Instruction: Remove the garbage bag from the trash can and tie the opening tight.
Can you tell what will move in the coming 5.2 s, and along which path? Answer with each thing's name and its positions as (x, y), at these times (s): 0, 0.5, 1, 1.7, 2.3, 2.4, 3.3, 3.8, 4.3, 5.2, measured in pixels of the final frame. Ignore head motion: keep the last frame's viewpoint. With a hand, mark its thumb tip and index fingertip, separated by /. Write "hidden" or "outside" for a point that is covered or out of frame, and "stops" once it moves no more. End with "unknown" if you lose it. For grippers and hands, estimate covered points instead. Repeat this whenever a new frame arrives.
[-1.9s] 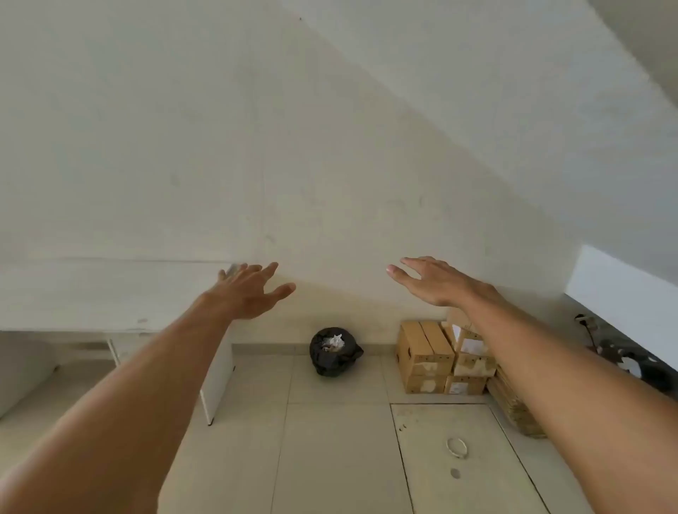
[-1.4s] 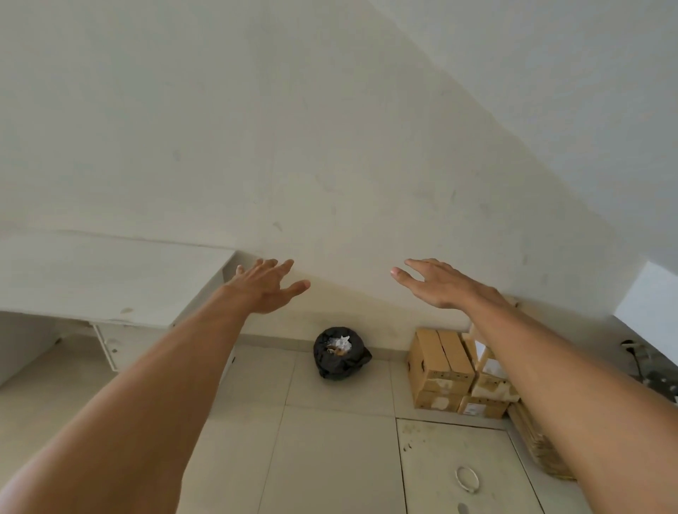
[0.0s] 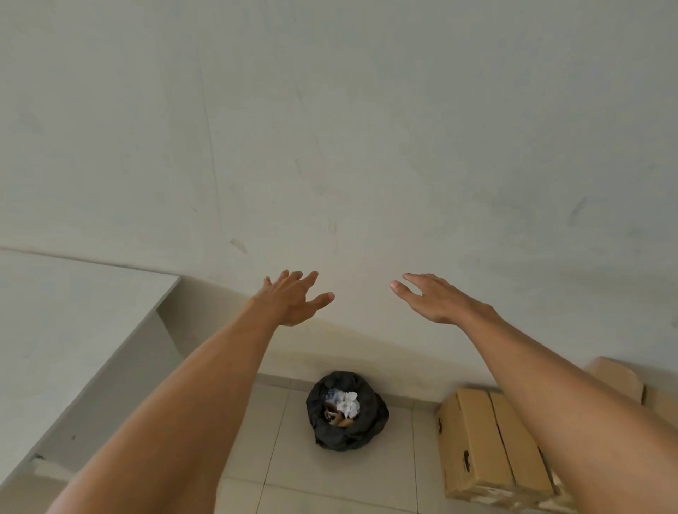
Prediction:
black garbage bag: (345, 411) (345, 411) (345, 411) (344, 414) (347, 429) (346, 430) (344, 429) (344, 432) (341, 430) (339, 438)
left hand: (330, 293)/(313, 269) (325, 331)/(315, 315) (323, 366)/(318, 354) (319, 396)/(319, 384) (318, 401)/(317, 397) (317, 402)/(317, 399) (315, 406)/(315, 393) (323, 398)/(323, 397) stops
right hand: (394, 282)/(406, 273) (374, 329)/(385, 322) (364, 370)/(373, 364) (367, 408)/(368, 404) (369, 411)/(370, 408) (369, 411)/(368, 411) (366, 413)/(368, 405) (365, 407)/(365, 408) (365, 406)/(366, 405) (357, 407)/(360, 407)

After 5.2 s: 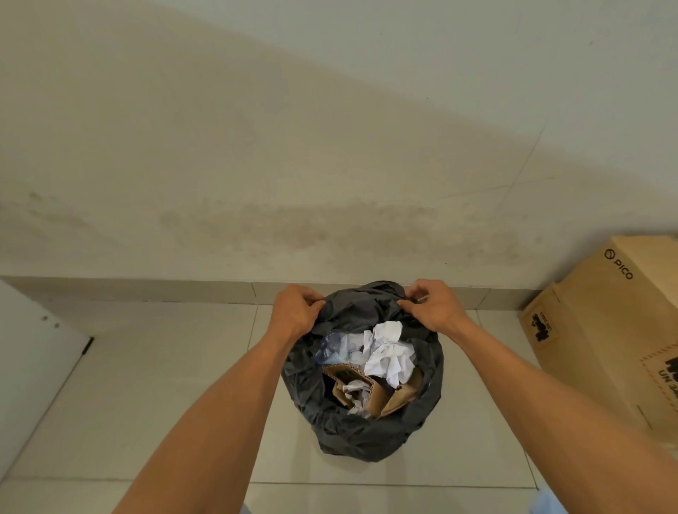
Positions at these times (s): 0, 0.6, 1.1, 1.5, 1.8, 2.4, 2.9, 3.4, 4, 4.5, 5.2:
black garbage bag: (363, 371) (368, 371) (370, 381) (367, 381) (370, 385) (365, 345) (370, 355) (376, 339) (379, 323) (378, 294) (357, 317)
left hand: (320, 301)/(322, 300) (326, 292)/(325, 286) (325, 315)/(324, 298) (321, 296)/(315, 294) (317, 332)/(311, 304) (303, 312)/(301, 297) (308, 333)/(291, 305) (305, 255)/(307, 261) (327, 227)/(325, 236) (321, 187)/(311, 192) (372, 208)/(359, 199)
right hand: (396, 304)/(403, 302) (406, 292)/(414, 285) (400, 307)/(401, 302) (408, 298)/(413, 284) (404, 350)/(409, 315) (405, 312)/(414, 284) (419, 348)/(429, 313) (419, 277)/(416, 278) (419, 249)/(416, 254) (434, 216)/(427, 216) (374, 203)/(361, 222)

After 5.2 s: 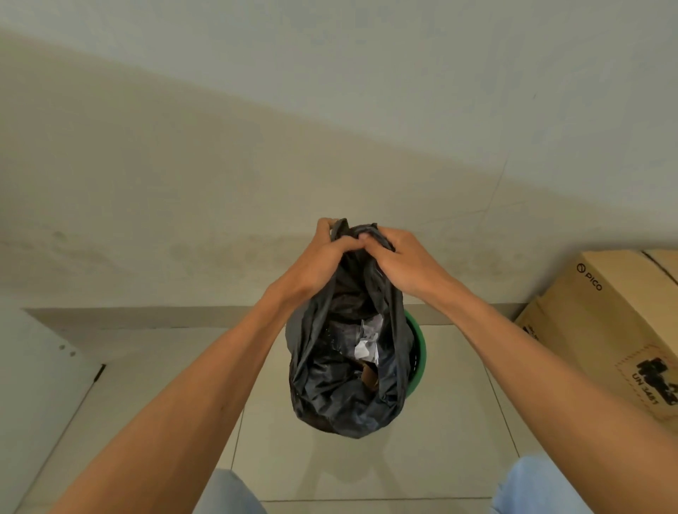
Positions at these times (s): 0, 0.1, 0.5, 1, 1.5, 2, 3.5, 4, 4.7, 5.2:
black garbage bag: (350, 334) (351, 334) (356, 332) (393, 311) (401, 322) (392, 313) (405, 292) (388, 286) (380, 280) (376, 284)
green mesh trash can: (373, 358) (373, 358) (373, 358) (373, 358) (373, 358) (373, 358) (373, 358) (366, 335) (362, 336) (358, 347)
left hand: (359, 238)/(348, 230) (364, 247)/(350, 223) (348, 227)/(343, 221) (348, 230)/(349, 249) (413, 244)/(404, 244) (375, 219)/(368, 241) (355, 223)/(368, 231) (340, 210)/(358, 217) (300, 179)/(325, 203) (346, 219)/(345, 194)
right hand: (360, 233)/(350, 249) (364, 228)/(356, 244) (385, 351)/(399, 332) (452, 263)/(435, 257) (409, 244)/(413, 240) (414, 345)/(448, 309) (529, 262)/(496, 268) (491, 232)/(463, 227) (481, 215)/(461, 214) (487, 199)/(482, 206)

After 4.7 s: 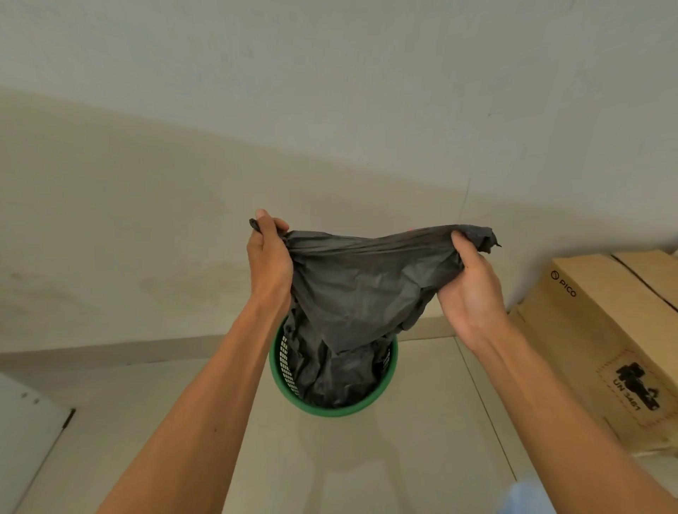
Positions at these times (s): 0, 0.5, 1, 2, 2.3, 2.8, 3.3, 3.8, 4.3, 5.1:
black garbage bag: (352, 305) (346, 310) (339, 315) (337, 342) (331, 338) (340, 346) (345, 336) (346, 337) (348, 341) (350, 344)
green mesh trash can: (334, 367) (329, 381) (330, 385) (333, 385) (331, 378) (336, 382) (340, 377) (338, 383) (339, 384) (346, 388)
left hand: (263, 207)/(290, 230) (312, 245)/(310, 219) (297, 232)/(312, 220) (320, 240)/(336, 229) (322, 240)/(336, 239) (350, 261)/(338, 239) (361, 270)/(332, 252) (350, 269)/(334, 217) (335, 272)/(347, 243) (349, 272)/(362, 266)
right hand: (447, 233)/(429, 232) (450, 218)/(445, 226) (402, 220)/(403, 218) (349, 257)/(336, 251) (335, 271)/(330, 287) (324, 237)/(335, 281) (363, 233)/(351, 253) (366, 237)/(362, 257) (352, 262)/(347, 266) (369, 255)/(380, 245)

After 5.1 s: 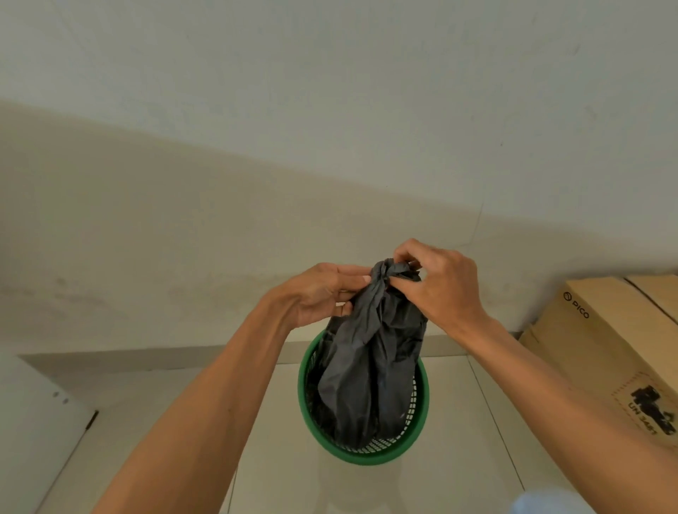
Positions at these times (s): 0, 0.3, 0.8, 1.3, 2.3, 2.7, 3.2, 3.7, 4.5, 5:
black garbage bag: (369, 355) (357, 346) (350, 349) (347, 360) (357, 359) (358, 359) (355, 361) (364, 365) (365, 370) (368, 370)
green mesh trash can: (363, 397) (358, 389) (347, 382) (345, 395) (358, 404) (357, 403) (352, 406) (361, 407) (359, 409) (369, 405)
left hand: (369, 287)/(380, 282) (354, 265)/(362, 261) (306, 261)/(314, 266) (285, 279)/(292, 282) (346, 275)/(358, 264) (349, 278)/(362, 285) (362, 277)/(364, 271) (377, 292)/(358, 268) (371, 291)/(371, 263) (373, 280)/(367, 273)
right hand: (388, 272)/(398, 262) (383, 275)/(387, 264) (385, 288)/(416, 307) (396, 304)/(404, 325) (389, 285)/(396, 267) (383, 275)/(374, 269) (362, 265)/(348, 282) (382, 267)/(370, 280) (381, 292)/(377, 291) (386, 289)/(389, 287)

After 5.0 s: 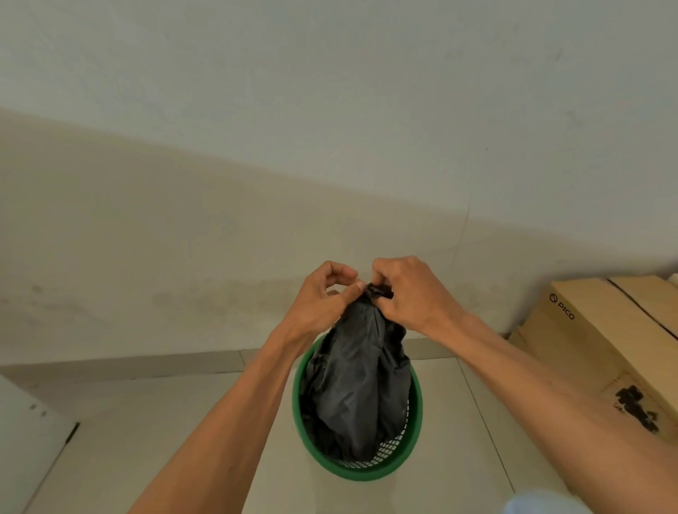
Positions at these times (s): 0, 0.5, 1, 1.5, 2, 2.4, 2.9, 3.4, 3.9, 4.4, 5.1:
black garbage bag: (356, 376) (353, 369) (346, 365) (333, 368) (320, 363) (333, 361) (341, 337) (346, 299) (340, 280) (347, 280) (309, 242)
green mesh trash can: (357, 412) (351, 407) (346, 398) (331, 392) (329, 384) (335, 394) (341, 392) (344, 399) (337, 392) stops
left hand: (361, 284)/(355, 278) (346, 279)/(362, 273) (332, 286)/(348, 283) (322, 295)/(333, 287) (274, 364)/(262, 346) (293, 388)/(276, 350) (292, 382)/(278, 342) (305, 369)/(282, 329) (325, 302)/(261, 255) (312, 280)/(298, 257) (247, 239)/(250, 245)
right hand: (374, 294)/(377, 292) (362, 280)/(363, 271) (376, 294)/(399, 309) (328, 355)/(345, 281) (309, 396)/(303, 313) (350, 331)/(345, 311) (360, 289)/(357, 268) (368, 244)/(367, 223) (353, 213)/(348, 217) (321, 208)/(327, 211) (410, 244)/(398, 200)

